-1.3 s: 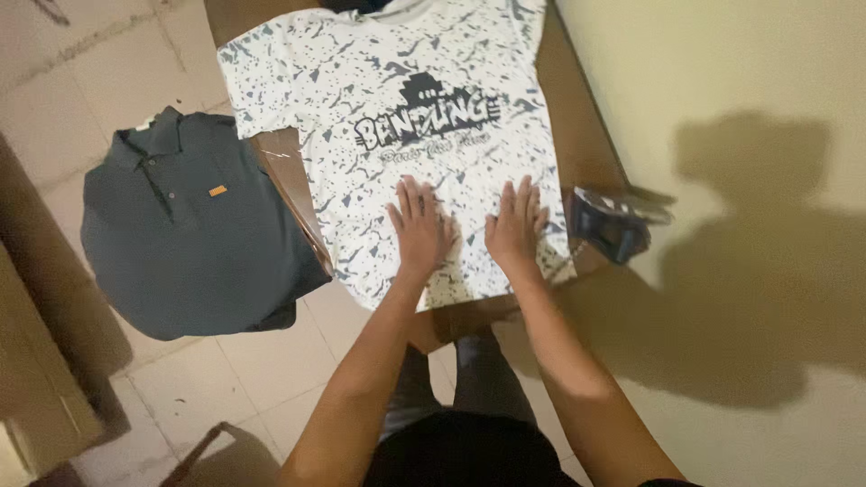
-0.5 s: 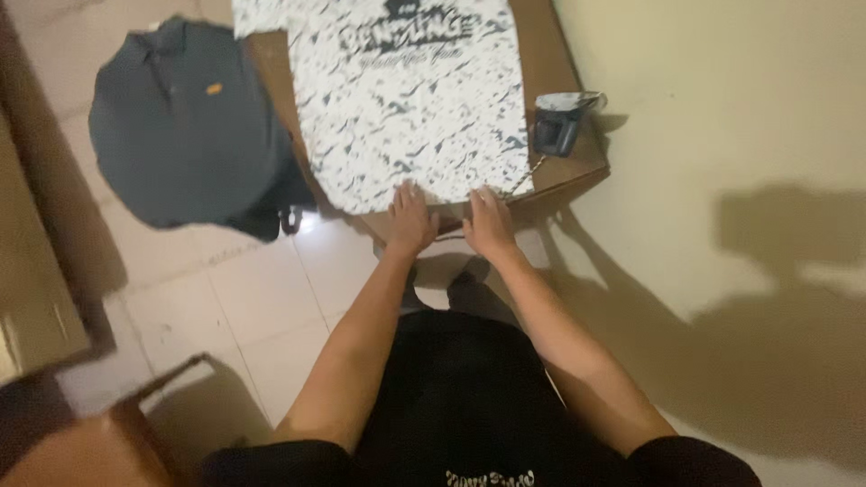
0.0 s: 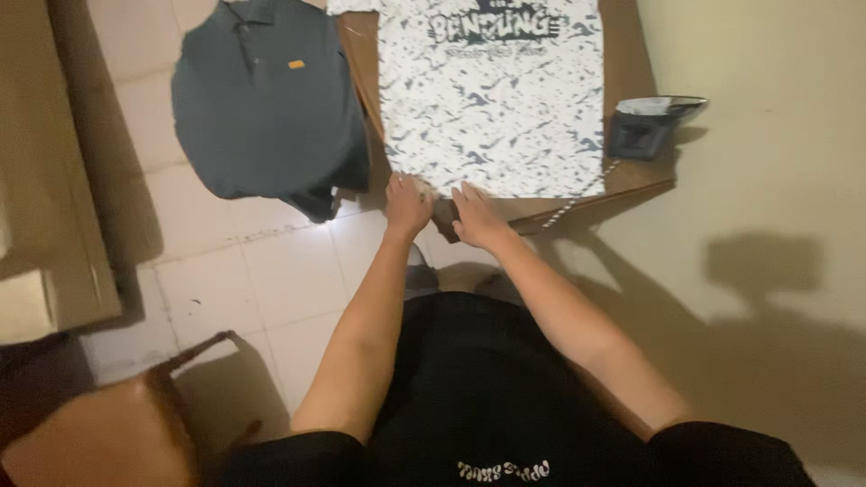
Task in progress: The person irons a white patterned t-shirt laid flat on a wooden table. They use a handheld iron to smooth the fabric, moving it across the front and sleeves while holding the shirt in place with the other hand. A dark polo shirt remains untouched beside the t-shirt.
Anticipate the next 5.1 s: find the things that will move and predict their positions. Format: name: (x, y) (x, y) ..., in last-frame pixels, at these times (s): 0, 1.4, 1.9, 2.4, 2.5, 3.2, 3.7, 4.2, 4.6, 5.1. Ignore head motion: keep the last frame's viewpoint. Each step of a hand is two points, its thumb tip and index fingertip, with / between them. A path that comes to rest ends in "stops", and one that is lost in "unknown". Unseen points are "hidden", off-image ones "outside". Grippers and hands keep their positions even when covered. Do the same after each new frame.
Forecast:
black and silver clothes iron: (647, 127) (647, 127) (640, 128) (589, 99) (578, 113) (556, 145) (554, 144) (567, 132) (546, 161) (542, 160)
white patterned t-shirt: (490, 61) (469, 75) (468, 74) (483, 80) (488, 81) (497, 93) (504, 97) (510, 99) stops
left hand: (429, 197)/(404, 174) (517, 203)/(519, 170) (527, 212)/(517, 179) (495, 213)/(486, 183) (495, 211)/(488, 184) (513, 206)/(480, 179) (518, 207)/(472, 182) (522, 214)/(473, 184) stops
right hand: (456, 223)/(457, 188) (593, 179)/(634, 174) (608, 157)/(619, 150) (584, 118)/(601, 102) (580, 117)/(594, 92) (559, 143)/(565, 117) (552, 145)/(553, 117) (561, 128)/(572, 101) (545, 163)/(538, 135) (543, 162)/(536, 135)

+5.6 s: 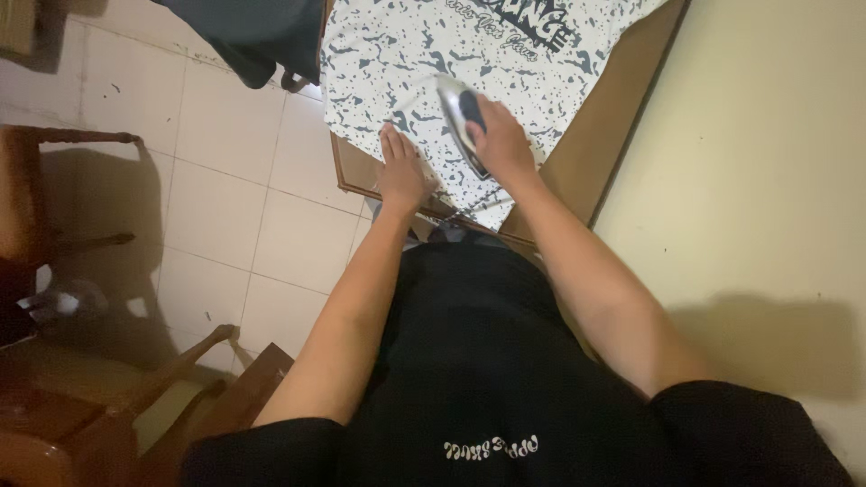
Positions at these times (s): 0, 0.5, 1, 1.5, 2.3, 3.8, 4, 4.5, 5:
black and silver clothes iron: (463, 123) (470, 119) (470, 116) (473, 95) (450, 118) (450, 105) (435, 115) (437, 89) (426, 101)
white patterned t-shirt: (471, 51) (478, 49) (480, 45) (490, 43) (509, 53) (518, 70) stops
left hand: (435, 184)/(397, 131) (435, 181)/(393, 133) (407, 160)/(391, 124) (407, 157)/(399, 122) (399, 157)/(394, 122) (391, 152)/(392, 124) (395, 157)/(392, 124) (396, 156)/(397, 132) (376, 121)/(365, 100)
right hand: (469, 124)/(480, 92) (474, 122)/(481, 92) (473, 117)/(485, 86) (478, 99)/(499, 69) (458, 131)/(457, 102) (452, 111)/(467, 74) (443, 120)/(448, 83) (445, 96)/(458, 60) (434, 110)/(432, 72)

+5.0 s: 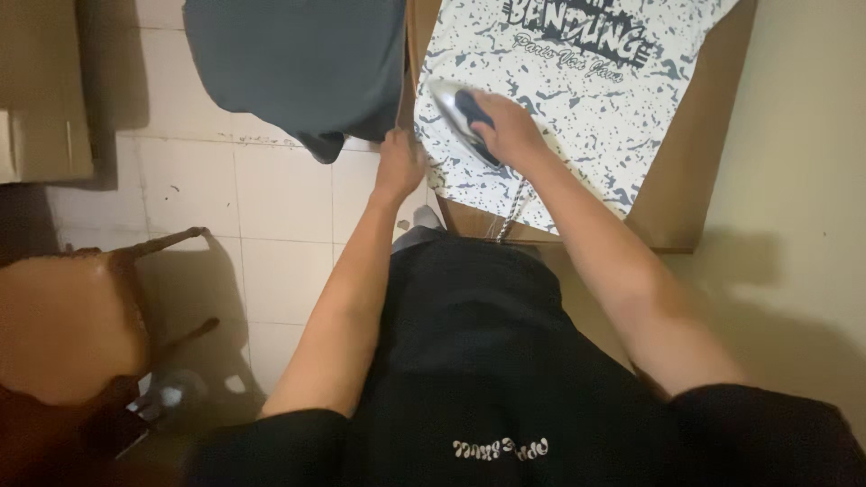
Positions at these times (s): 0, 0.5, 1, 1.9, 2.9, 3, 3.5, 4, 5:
black and silver clothes iron: (465, 119) (473, 136) (483, 128) (469, 139) (475, 132) (473, 151) (478, 152) (494, 130) (492, 152)
white patterned t-shirt: (559, 73) (565, 64) (569, 61) (565, 66) (566, 66) (566, 67) (559, 66) (549, 58) (529, 53)
left hand: (419, 149)/(407, 131) (417, 144)/(413, 146) (416, 160)/(416, 166) (408, 161)/(408, 160) (408, 159)/(404, 156) (407, 159)/(403, 156) (406, 155)/(402, 154) (426, 148)/(412, 146) (421, 150)/(391, 130)
right hand: (474, 126)/(468, 91) (487, 143)/(477, 112) (499, 134)/(491, 100) (483, 146)/(469, 119) (488, 136)/(479, 106) (486, 158)/(468, 132) (495, 157)/(478, 137) (511, 134)/(505, 105) (503, 157)/(488, 131)

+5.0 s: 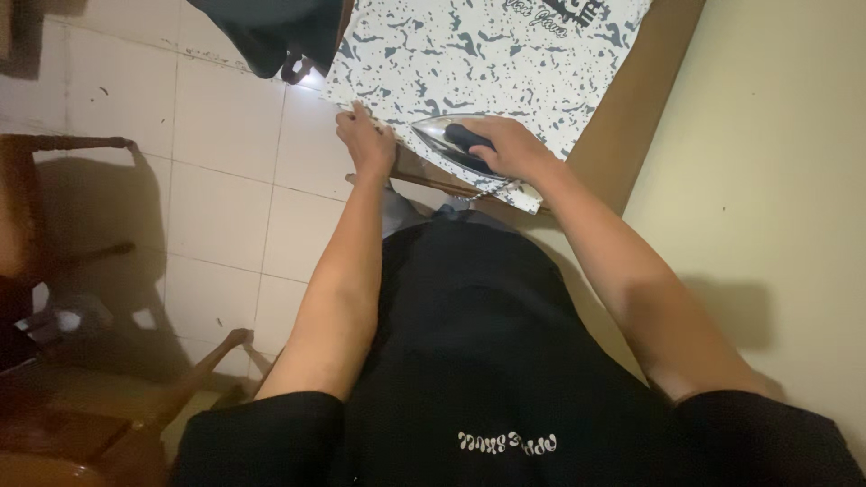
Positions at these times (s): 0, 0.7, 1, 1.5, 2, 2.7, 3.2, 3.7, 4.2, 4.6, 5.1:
black and silver clothes iron: (460, 145) (484, 118) (476, 125) (490, 118) (478, 136) (524, 117) (531, 104) (519, 117) (517, 126) (512, 142) (532, 91)
white patterned t-shirt: (511, 41) (497, 36) (484, 34) (479, 32) (474, 31) (466, 32) (462, 30) (466, 38) (472, 37) (476, 36) (484, 36)
left hand: (386, 128)/(354, 100) (418, 147)/(389, 106) (412, 141)/(405, 104) (433, 154)/(401, 106) (427, 154)/(398, 108) (442, 157)/(435, 125) (464, 162)/(454, 128) (473, 174)/(445, 125) (472, 173)/(445, 124) (470, 176)/(437, 124) (456, 159)/(436, 125)
right hand: (471, 152)/(459, 121) (493, 123)/(494, 88) (488, 129)/(481, 96) (498, 122)/(505, 85) (491, 142)/(487, 107) (533, 120)/(546, 88) (545, 111)/(551, 79) (534, 121)/(530, 90) (533, 132)/(518, 102) (533, 151)/(514, 130) (538, 100)/(539, 63)

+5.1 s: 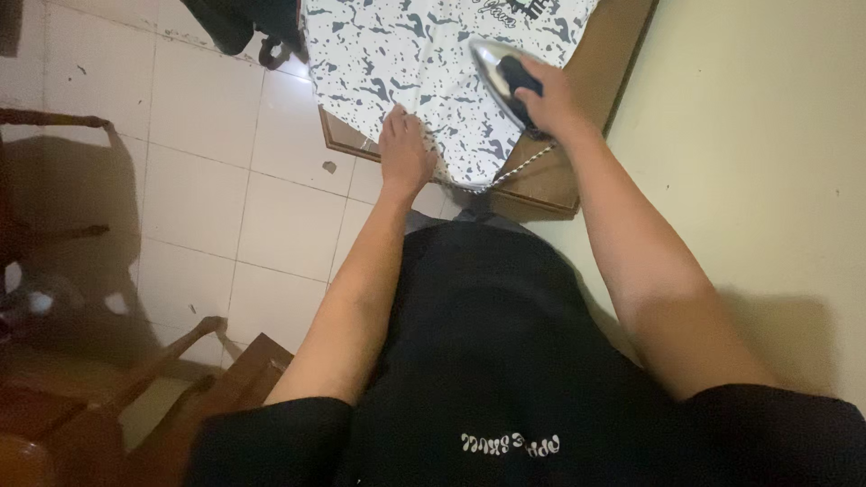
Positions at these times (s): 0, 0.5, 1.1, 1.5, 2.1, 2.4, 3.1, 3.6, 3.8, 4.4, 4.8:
black and silver clothes iron: (509, 84) (493, 108) (492, 122) (502, 66) (487, 47) (475, 47) (463, 51) (470, 39) (475, 31) (480, 26) (465, 29)
white patterned t-shirt: (460, 26) (455, 22) (456, 15) outside outside outside outside outside outside (492, 1) (488, 2)
left hand: (433, 153)/(412, 117) (429, 159)/(413, 110) (421, 156)/(410, 112) (414, 116)/(403, 76) (403, 109)/(403, 65) (405, 108)/(398, 65) (400, 85)/(401, 40) (398, 76)/(404, 38) (396, 76)/(400, 31) (391, 69)/(397, 28) (380, 41)/(375, 6)
right hand: (515, 94)/(516, 55) (505, 117)/(496, 85) (505, 124)/(500, 102) (510, 57)/(527, 38) (491, 42)/(515, 12) (480, 52)/(500, 25) (471, 57)/(484, 23) (477, 48)/(484, 15) (483, 28)/(504, 0) (482, 31)/(494, 4) (471, 29)/(493, 1)

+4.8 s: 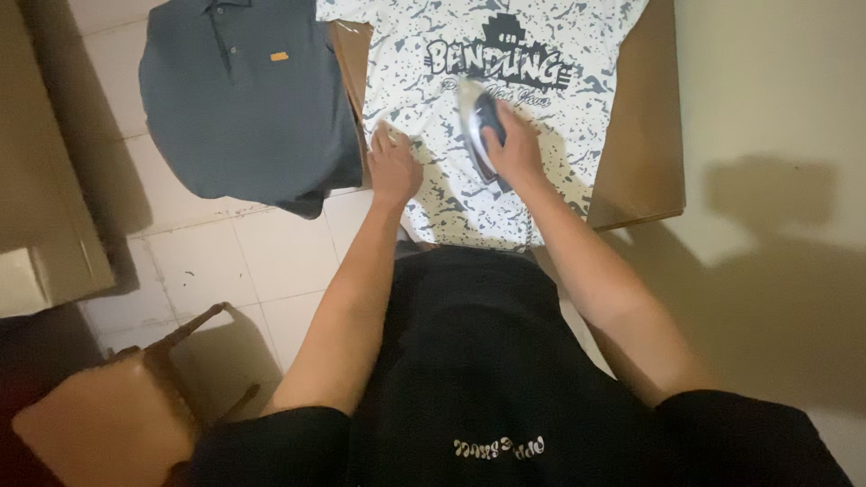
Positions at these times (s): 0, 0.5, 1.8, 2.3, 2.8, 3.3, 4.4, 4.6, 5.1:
black and silver clothes iron: (482, 130) (459, 146) (479, 122) (478, 124) (466, 119) (452, 134) (439, 135) (438, 148) (436, 159)
white patterned t-shirt: (494, 99) (489, 97) (507, 85) (519, 96) (518, 92) (512, 107) stops
left hand: (413, 162)/(402, 138) (399, 157)/(391, 137) (414, 146)/(396, 127) (414, 147)/(403, 130) (406, 144)/(390, 124) (396, 140)/(390, 129) (391, 154)/(385, 149) (391, 156)/(385, 155) (389, 157)/(381, 155)
right hand: (487, 129)/(498, 100) (465, 152)/(461, 115) (484, 123)/(500, 106) (479, 126)/(494, 99) (467, 122)/(482, 93) (457, 136)/(469, 106) (443, 144)/(451, 111) (448, 159)/(446, 121) (446, 166)/(440, 131)

